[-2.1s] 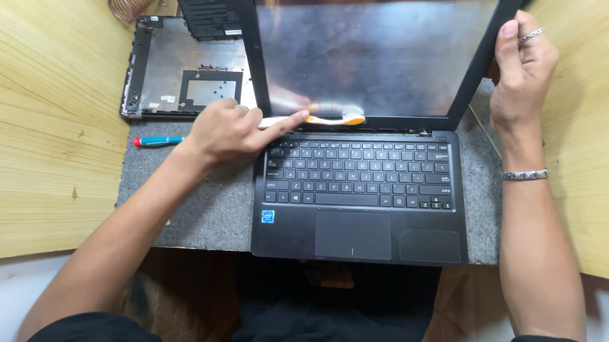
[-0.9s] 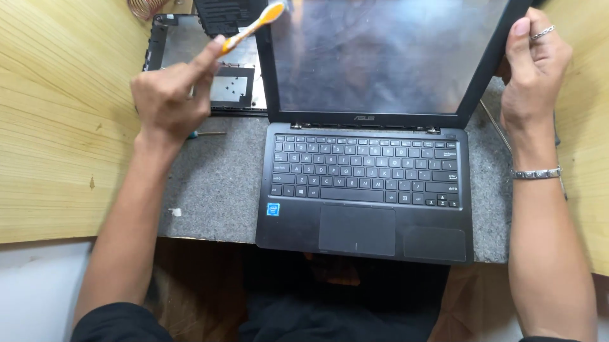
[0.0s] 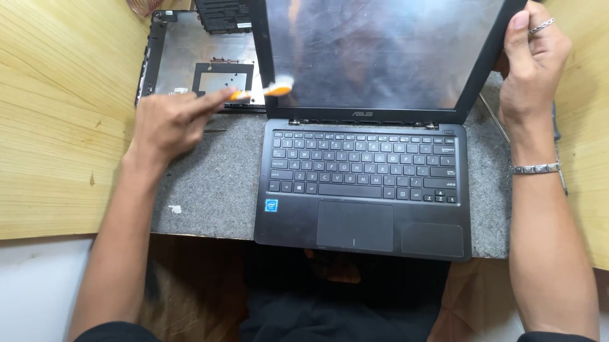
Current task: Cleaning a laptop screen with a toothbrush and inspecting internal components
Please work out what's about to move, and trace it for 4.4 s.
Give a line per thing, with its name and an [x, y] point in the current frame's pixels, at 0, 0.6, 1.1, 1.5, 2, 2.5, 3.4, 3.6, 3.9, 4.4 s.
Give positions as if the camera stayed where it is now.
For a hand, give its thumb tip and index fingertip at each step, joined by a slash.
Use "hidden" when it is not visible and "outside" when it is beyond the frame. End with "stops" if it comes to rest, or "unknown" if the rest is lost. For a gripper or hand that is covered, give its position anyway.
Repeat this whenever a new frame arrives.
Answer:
orange and white toothbrush: [243, 95] [287, 107] [413, 109] [419, 3] outside [331, 86] [342, 70] [306, 42] [311, 69] [355, 28]
black ASUS laptop: [363, 125] [370, 124] [367, 124] [361, 126] [361, 124] [361, 125] [349, 128] [349, 128] [349, 128] [356, 129]
left hand: [218, 104]/[231, 86] [259, 118]/[282, 100] [361, 110]/[409, 96] [359, 31]/outside [383, 21]/outside [299, 91]/[325, 72] [294, 106]/[296, 70] [303, 112]/[281, 61] [250, 70]/[233, 29] [251, 64]/[241, 23]
right hand: [519, 11]/[519, 48] [530, 6]/[525, 47] [530, 9]/[515, 42] [522, 13]/[500, 30] [521, 14]/[505, 41] [521, 13]/[504, 38] [294, 115]/[290, 72] [283, 71]/[277, 70] [328, 79]/[319, 75] [357, 47]/[374, 43]

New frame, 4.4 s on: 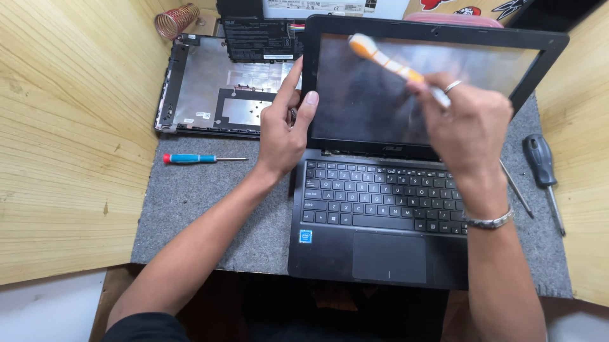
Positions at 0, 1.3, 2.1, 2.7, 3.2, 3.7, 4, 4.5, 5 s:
orange and white toothbrush: [404, 72] [360, 67] [533, 90] [507, 136] [485, 170] [391, 172] [344, 169] [494, 167] [401, 147]
left hand: [311, 97]/[299, 58] [303, 97]/[299, 60] [303, 93]/[291, 55] [304, 95]/[290, 56] [305, 94]/[291, 56] [307, 96]/[290, 59] [306, 97]/[292, 60] [306, 98]/[293, 60] [343, 131]/[311, 73]
right hand: [407, 89]/[418, 87] [371, 82]/[378, 88] [531, 98]/[531, 107] [508, 148]/[512, 156] [490, 186]/[497, 195] [397, 182]/[410, 201] [353, 179]/[369, 197] [495, 185]/[506, 196] [408, 146]/[418, 140]

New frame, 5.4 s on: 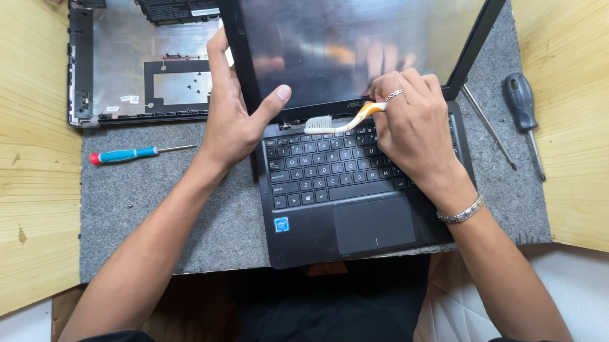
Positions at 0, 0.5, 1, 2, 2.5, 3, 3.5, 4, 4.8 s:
orange and white toothbrush: [364, 112] [369, 118] [368, 118] [389, 110] [390, 113] [418, 108] [422, 106] [409, 130] [412, 124]
left hand: [289, 88]/[242, 27] [287, 84]/[244, 27] [284, 88]/[243, 27] [280, 108]/[232, 17] [277, 107]/[230, 16] [274, 105]/[232, 19] [273, 101]/[240, 26] [283, 101]/[241, 26] [267, 87]/[245, 33]
right hand: [383, 99]/[380, 99] [372, 99]/[380, 104] [367, 100]/[375, 98] [386, 98]/[397, 105] [399, 102]/[394, 105] [408, 93]/[417, 108] [404, 95]/[416, 108] [378, 100]/[413, 119] [391, 95]/[412, 117]

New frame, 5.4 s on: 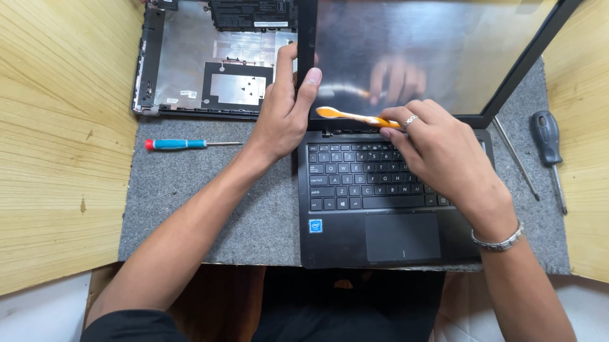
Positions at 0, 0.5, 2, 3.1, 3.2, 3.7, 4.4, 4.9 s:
orange and white toothbrush: [376, 121] [363, 121] [469, 132] [572, 66] [569, 65] [504, 151] [407, 153] [378, 149]
right hand: [386, 135]/[386, 120] [389, 126]/[376, 121] [486, 141]/[484, 137] [571, 90]/[580, 80] [565, 89]/[574, 79] [510, 172]/[514, 166] [413, 178]/[417, 172] [389, 170]/[393, 158]

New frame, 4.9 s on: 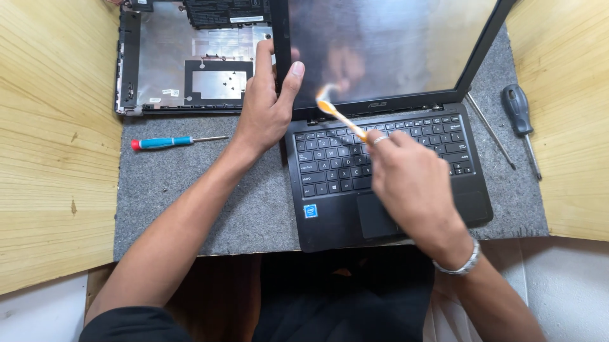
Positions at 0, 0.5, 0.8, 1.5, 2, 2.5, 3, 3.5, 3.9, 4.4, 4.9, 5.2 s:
orange and white toothbrush: [360, 132] [456, 131] [331, 137] [348, 82] [381, 15] [394, 40] [406, 47] [423, 59] [381, 72] [480, 44] [480, 41] [483, 40]
left hand: [300, 65]/[294, 57] [302, 67]/[295, 58] [298, 63]/[295, 52] [279, 63]/[292, 56] [281, 62]/[293, 57] [286, 63]/[294, 56] [284, 64]/[292, 60] [289, 68]/[292, 65] [287, 67]/[290, 66] [292, 65]/[295, 57] stops
right hand: [372, 151]/[374, 140] [454, 149]/[461, 147] [354, 162]/[343, 143] [382, 90]/[360, 80] [393, 41]/[381, 40] [399, 66]/[390, 70] [406, 84]/[390, 79] [407, 87]/[399, 84] [415, 83]/[404, 85] [473, 58]/[475, 56] [474, 56]/[478, 51] [477, 54]/[480, 49]

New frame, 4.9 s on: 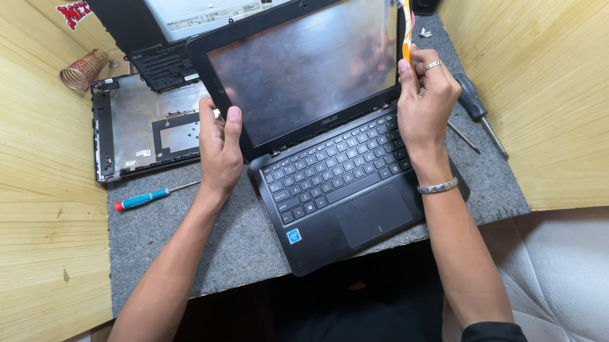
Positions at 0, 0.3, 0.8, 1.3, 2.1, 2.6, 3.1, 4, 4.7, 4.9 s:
orange and white toothbrush: [406, 46] [408, 44] [409, 43] [406, 51] [414, 113] [306, 167] [381, 128] [322, 202] [473, 178] [364, 254]
left hand: [235, 109]/[239, 101] [235, 110]/[239, 100] [236, 110]/[238, 98] [237, 109]/[239, 100] [230, 114]/[239, 113] [232, 112]/[240, 113] [231, 115]/[232, 123] [230, 117]/[233, 123] [228, 119]/[231, 125] [227, 118]/[231, 121]
right hand: [406, 60]/[407, 54] [407, 58]/[408, 53] [406, 56]/[407, 50] [403, 66]/[406, 63] [421, 129]/[422, 124] [326, 181]/[316, 169] [389, 149]/[390, 135] [348, 221]/[330, 197] [468, 201]/[468, 189] [402, 267]/[380, 244]

